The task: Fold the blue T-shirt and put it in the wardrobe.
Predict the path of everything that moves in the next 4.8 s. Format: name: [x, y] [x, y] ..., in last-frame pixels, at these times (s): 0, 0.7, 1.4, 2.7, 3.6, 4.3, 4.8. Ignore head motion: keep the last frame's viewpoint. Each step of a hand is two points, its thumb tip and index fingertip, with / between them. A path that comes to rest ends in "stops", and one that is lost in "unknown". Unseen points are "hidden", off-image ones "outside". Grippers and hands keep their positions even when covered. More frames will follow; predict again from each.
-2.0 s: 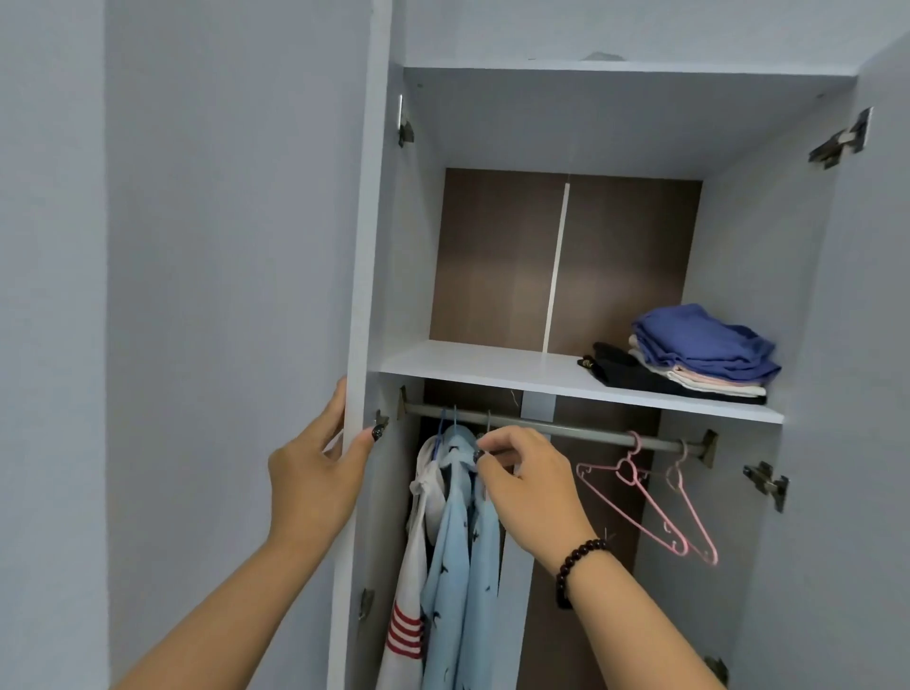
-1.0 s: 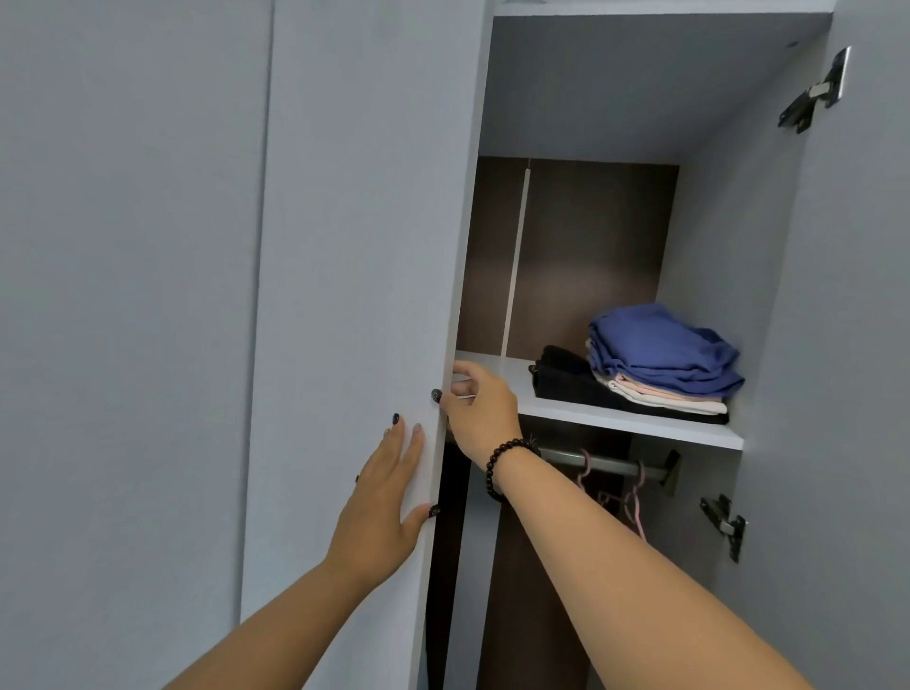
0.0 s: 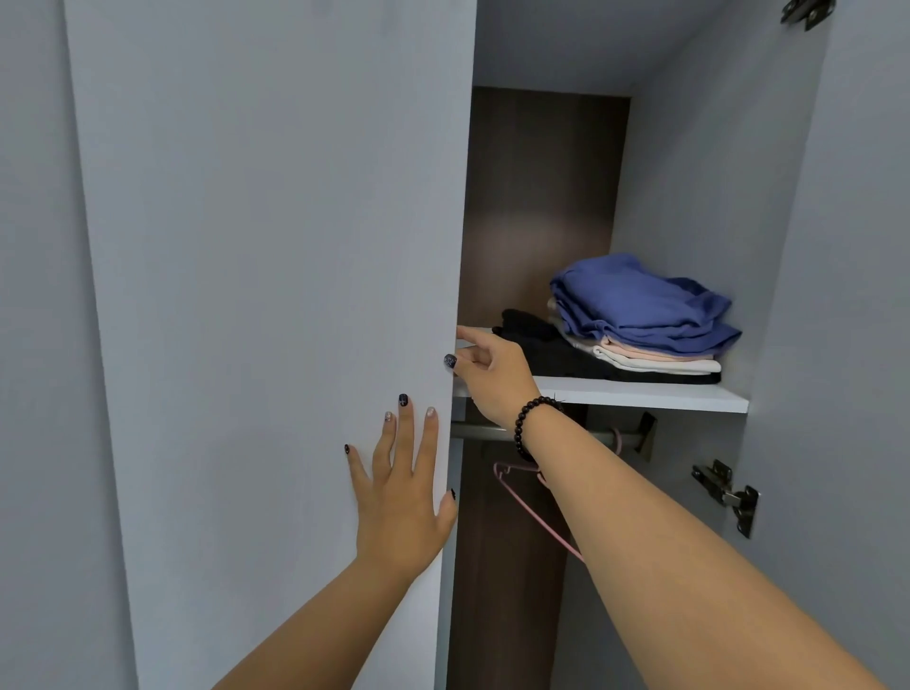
white wardrobe door: [282, 341] [278, 318] [376, 351] stops
white wardrobe door: [839, 356] [839, 356] [839, 356] outside [708, 344] [642, 344] [635, 347]
left hand: [458, 493]/[427, 408] [453, 499]/[430, 403] [896, 554]/[807, 402] outside [614, 611]/[565, 486] [476, 492]/[437, 427] [456, 465]/[406, 437]
right hand: [450, 358]/[446, 329] [451, 359]/[448, 328] outside outside [581, 398]/[635, 295] [479, 362]/[516, 300] [469, 353]/[501, 298]

